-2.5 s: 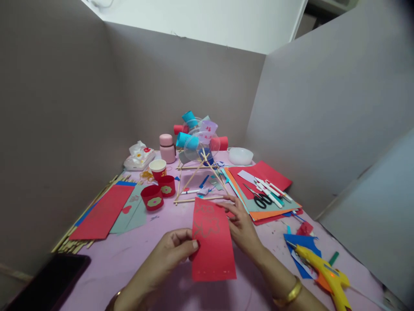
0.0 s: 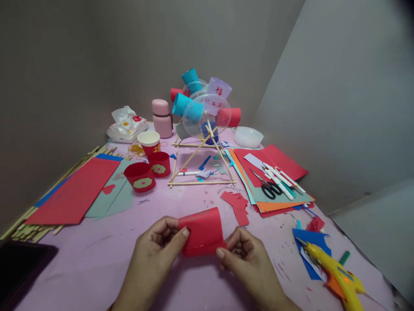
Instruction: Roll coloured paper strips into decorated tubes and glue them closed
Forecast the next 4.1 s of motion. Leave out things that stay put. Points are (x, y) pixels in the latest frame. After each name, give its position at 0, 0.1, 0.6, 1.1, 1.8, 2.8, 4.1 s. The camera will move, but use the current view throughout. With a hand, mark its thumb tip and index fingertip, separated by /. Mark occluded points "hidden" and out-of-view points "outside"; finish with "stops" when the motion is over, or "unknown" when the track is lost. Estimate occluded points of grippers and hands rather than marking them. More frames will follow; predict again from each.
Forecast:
left hand: (191, 230)/(186, 232) (192, 230)/(187, 233) (192, 231)/(186, 234) (193, 232)/(188, 237) (194, 231)/(189, 236) (191, 233)/(198, 229) (201, 241)/(203, 251)
right hand: (214, 249)/(227, 254) (214, 249)/(228, 253) (214, 249)/(220, 239) (215, 250)/(221, 243) (215, 249)/(221, 245) (218, 245)/(224, 247) (227, 238)/(230, 250)

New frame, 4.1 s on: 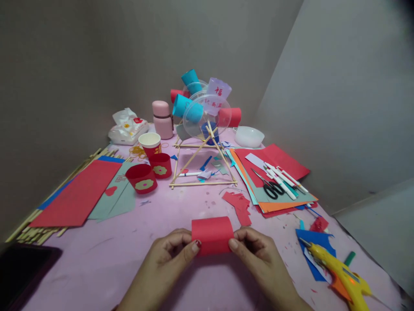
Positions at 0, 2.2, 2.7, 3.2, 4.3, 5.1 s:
red paper strip rolled into a tube: (212, 235) (212, 227) (215, 230) (214, 235) (206, 243) (212, 236)
right hand: (229, 239)/(232, 251) (233, 242)/(234, 253) (234, 240)/(237, 255) (224, 249)/(227, 252) (224, 240)/(211, 232) (224, 250)/(215, 244)

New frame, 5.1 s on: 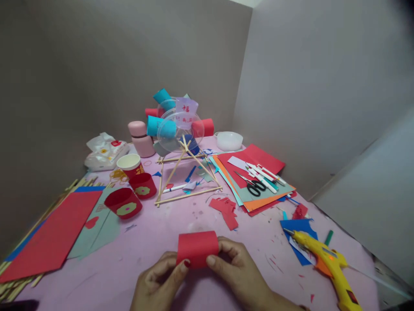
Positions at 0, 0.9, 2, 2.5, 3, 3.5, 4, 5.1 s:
red paper strip rolled into a tube: (198, 249) (198, 257) (201, 260) (204, 253) (204, 253) (203, 254) (196, 247) (171, 223)
left hand: (191, 260)/(196, 255) (176, 249)/(192, 259) unknown
right hand: (208, 260)/(202, 257) (213, 251)/(216, 267) (200, 274)/(197, 264) (210, 261)/(203, 254) (207, 270)/(201, 250) (208, 260)/(202, 257) (209, 259)/(209, 269) (216, 244)/(206, 245)

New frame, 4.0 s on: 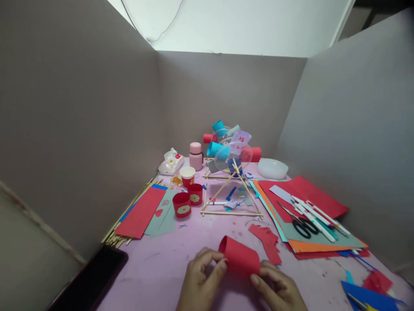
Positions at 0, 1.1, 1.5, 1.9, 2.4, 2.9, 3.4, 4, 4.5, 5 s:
red paper strip rolled into a tube: (239, 257) (222, 226) (227, 229) (227, 229) (223, 226) (194, 208) (192, 211) stops
left hand: (224, 261)/(228, 267) (202, 229)/(220, 230) (217, 229)/(219, 207) (218, 225)/(215, 195) (217, 222)/(218, 225) (193, 204)/(193, 195) (197, 218)/(198, 211) (240, 264)/(237, 254) (275, 243)/(271, 236) (281, 281)/(290, 256)
right hand: (250, 276)/(248, 287) (257, 264)/(246, 261) (258, 265)/(247, 260) (259, 265)/(246, 259) (259, 266)/(247, 263) (258, 267)/(247, 264) (258, 265)/(248, 260) (275, 257)/(264, 250) (286, 253)/(276, 244) (272, 265)/(267, 239)

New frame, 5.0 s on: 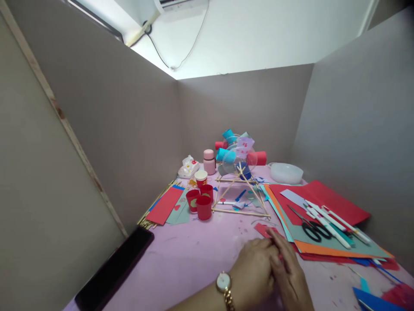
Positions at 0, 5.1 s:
red paper strip rolled into a tube: (204, 207) (198, 184)
left hand: (277, 267)/(288, 248) (198, 184)/(198, 180)

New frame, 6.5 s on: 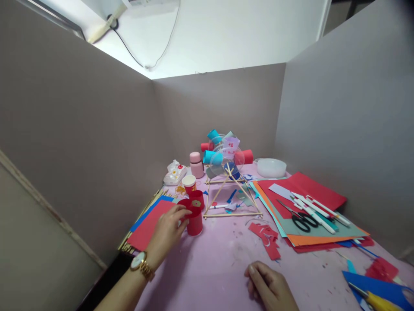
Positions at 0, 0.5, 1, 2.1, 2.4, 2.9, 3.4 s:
left hand: (186, 218)/(192, 213) (186, 208)/(186, 204) (192, 221)/(195, 222) (188, 221)/(193, 217) (197, 221)/(197, 220) (193, 216)/(195, 212) (187, 235)/(186, 230)

